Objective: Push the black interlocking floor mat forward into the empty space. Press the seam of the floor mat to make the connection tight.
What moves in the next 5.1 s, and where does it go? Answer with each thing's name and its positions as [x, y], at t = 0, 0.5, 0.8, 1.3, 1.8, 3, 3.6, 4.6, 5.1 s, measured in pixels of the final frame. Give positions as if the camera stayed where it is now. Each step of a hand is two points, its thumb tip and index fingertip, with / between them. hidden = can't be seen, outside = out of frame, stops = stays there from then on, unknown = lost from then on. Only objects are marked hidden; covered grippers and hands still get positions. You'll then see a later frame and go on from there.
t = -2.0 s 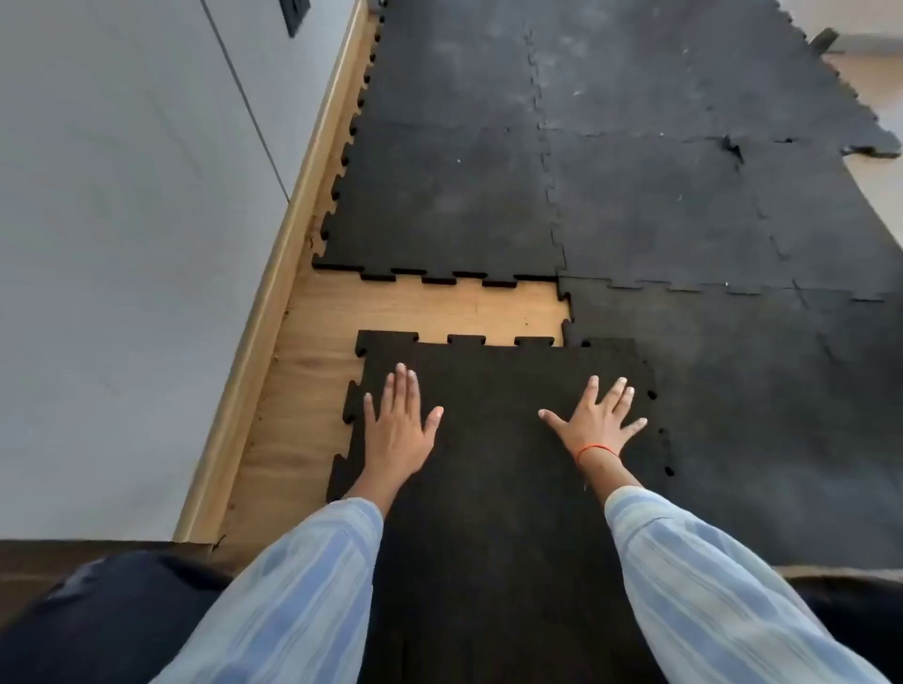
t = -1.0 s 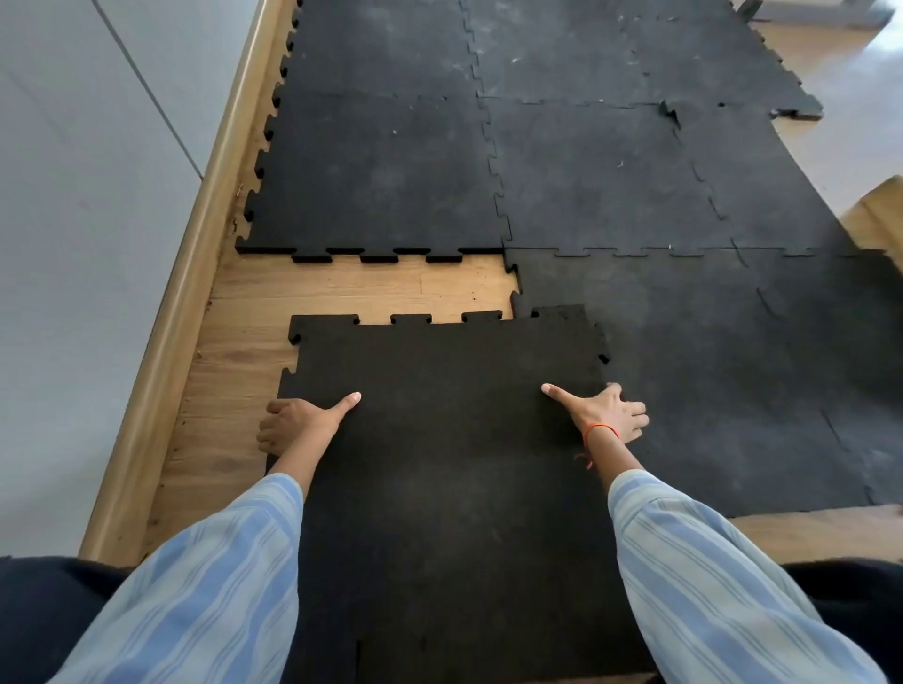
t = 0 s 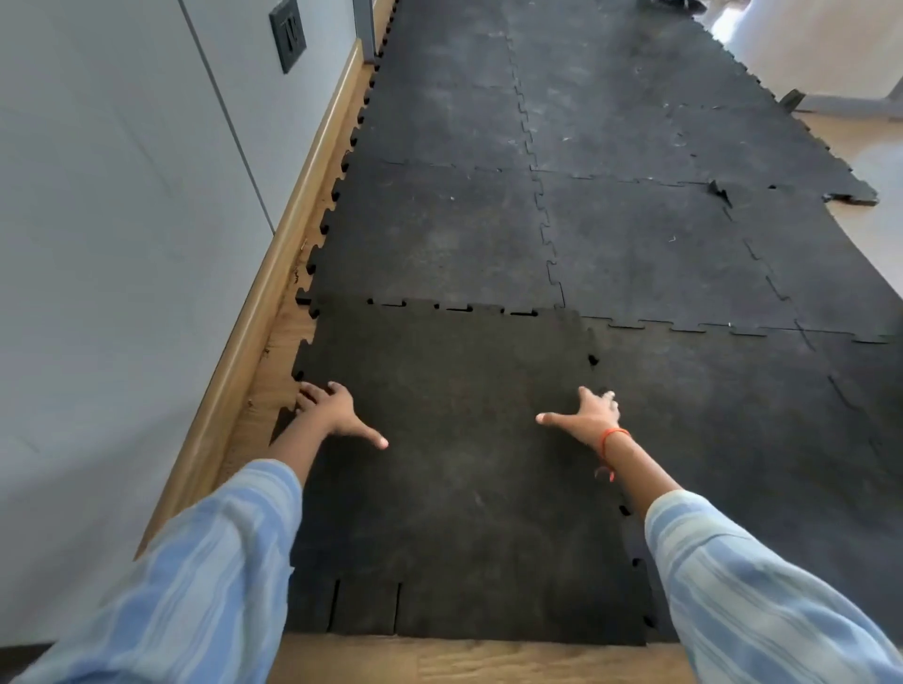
black interlocking floor mat: [454, 451] [437, 448] [451, 449] [464, 439] [457, 444] [431, 447] [424, 451] [428, 443] [427, 442]
left hand: [382, 442]/[328, 381] [400, 498]/[393, 440] [416, 472]/[403, 395] [445, 426]/[398, 408] [384, 361]/[307, 344] [356, 365]/[297, 326] [382, 358]/[343, 308] [417, 339]/[407, 308] [418, 339]/[409, 305]
right hand: [539, 417]/[587, 389] [506, 506]/[510, 424] [507, 446]/[537, 387] [532, 400]/[589, 346] [520, 386]/[577, 348] [494, 395]/[548, 358] [445, 373]/[477, 329] [442, 378]/[465, 313] [443, 378]/[464, 313]

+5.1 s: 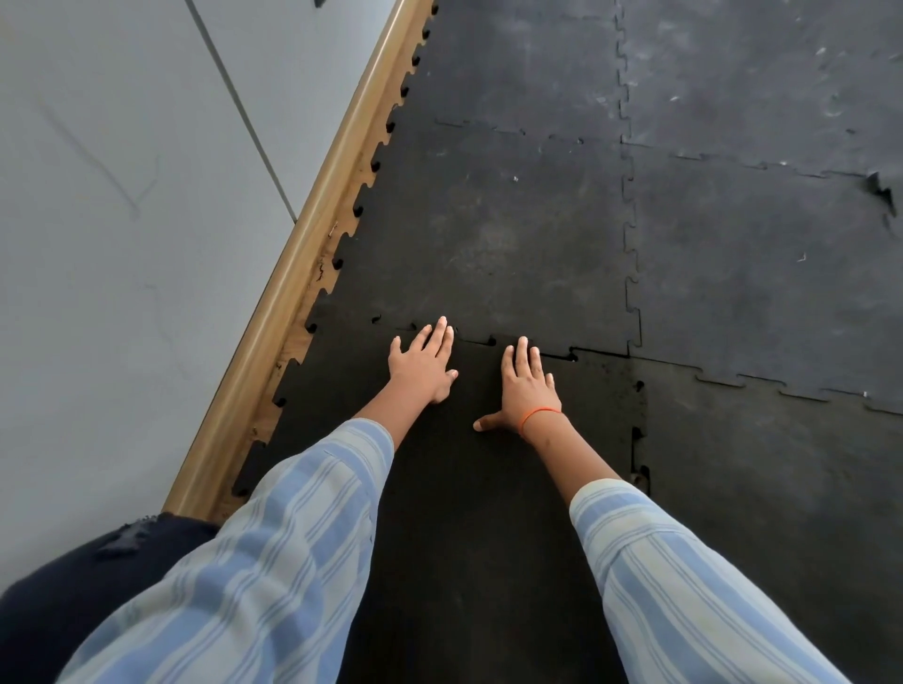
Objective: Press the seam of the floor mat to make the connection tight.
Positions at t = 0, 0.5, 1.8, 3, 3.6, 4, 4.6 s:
black interlocking floor mat: [449, 501] [450, 500] [445, 493] [445, 486] [439, 480] stops
left hand: [452, 370]/[446, 324] [453, 375]/[435, 329] [495, 368]/[488, 327] [516, 365]/[514, 327] [531, 341]/[510, 322] stops
right hand: [476, 426]/[512, 344] [476, 427]/[514, 344] [485, 428]/[530, 345] [493, 429]/[540, 359] [528, 414]/[579, 364] [535, 417]/[593, 368] [622, 377]/[636, 374]

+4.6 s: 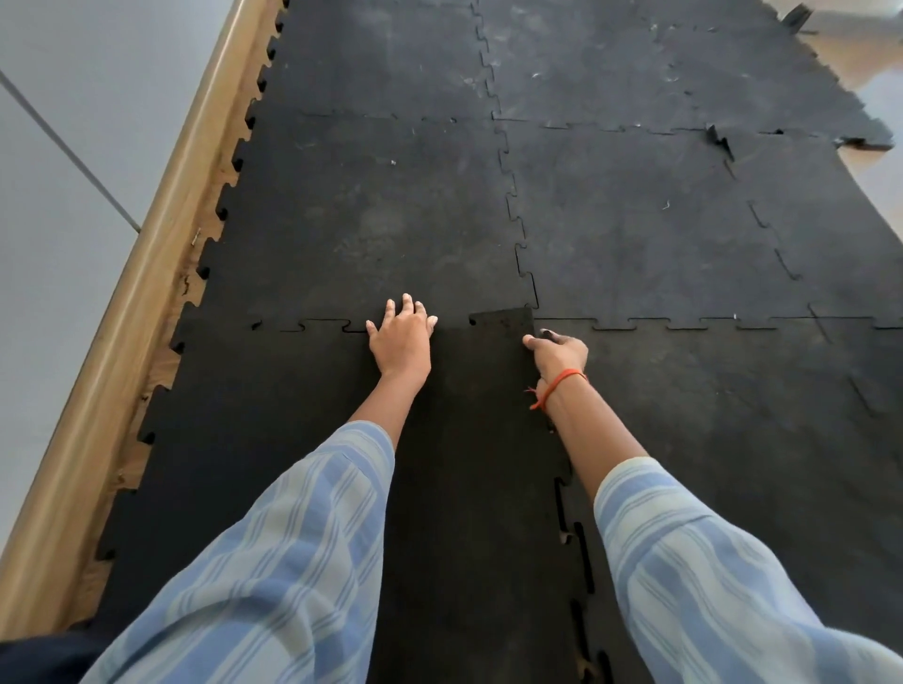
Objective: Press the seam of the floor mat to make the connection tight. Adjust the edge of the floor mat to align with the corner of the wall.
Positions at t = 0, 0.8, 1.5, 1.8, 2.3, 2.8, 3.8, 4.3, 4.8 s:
black interlocking floor mat: [353, 482] [350, 474] [354, 470] [354, 464] [355, 458] [353, 471] [357, 460] [359, 505] [343, 526]
left hand: [429, 318]/[414, 300] [433, 317]/[420, 296] [471, 354]/[472, 318] [473, 348]/[473, 316] [474, 342]/[477, 309] [495, 387]/[481, 341] [534, 372]/[499, 327] [548, 448]/[523, 389] [584, 612]/[558, 524]
right hand: [523, 338]/[537, 334] [533, 335]/[541, 337] [486, 359]/[503, 324] [495, 368]/[516, 336] [496, 370]/[513, 339] [515, 369]/[552, 343] [547, 380]/[555, 359] [545, 379]/[551, 360] [548, 387]/[552, 361]

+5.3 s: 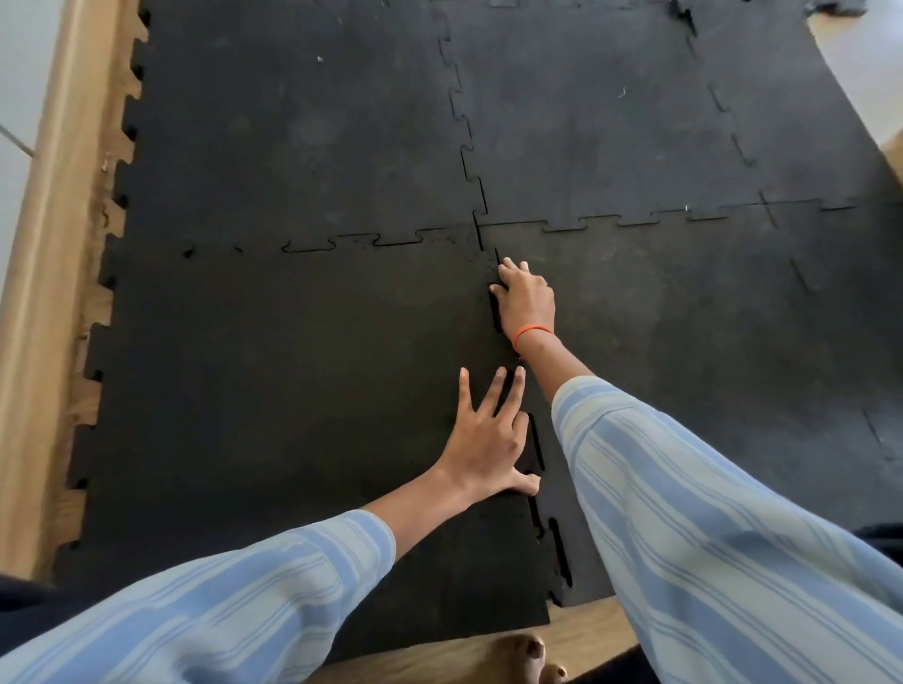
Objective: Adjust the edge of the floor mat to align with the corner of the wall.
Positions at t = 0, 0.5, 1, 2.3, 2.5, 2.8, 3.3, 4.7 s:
black interlocking floor mat: [299, 427] [305, 408] [299, 403] [293, 407] stops
left hand: [530, 480]/[500, 426] [545, 470]/[549, 405] [507, 433]/[514, 381] [489, 325]/[471, 265] [490, 326]/[470, 267] [489, 335]/[469, 280] [506, 365]/[473, 297] [510, 373]/[477, 301]
right hand: [501, 284]/[503, 270] [501, 282]/[494, 245] [486, 287]/[494, 253] [518, 319]/[544, 293] [526, 356]/[555, 331] [528, 347]/[544, 324] [546, 395]/[560, 381] [517, 469]/[536, 441]

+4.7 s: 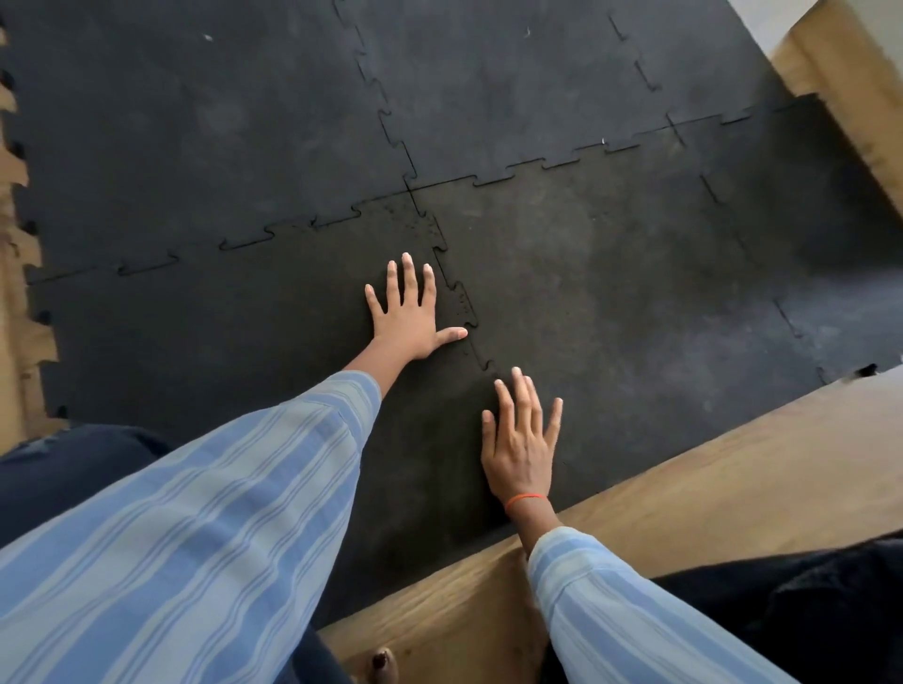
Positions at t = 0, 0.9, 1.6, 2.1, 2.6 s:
left hand: [467, 327]/[424, 265] [426, 289]/[428, 253] [312, 269]/[275, 236] [210, 301]/[79, 284] [33, 342]/outside
right hand: [489, 412]/[502, 384] [444, 323]/[452, 284] [389, 248]/[397, 213] [268, 289]/[257, 238] [129, 276]/[150, 248]

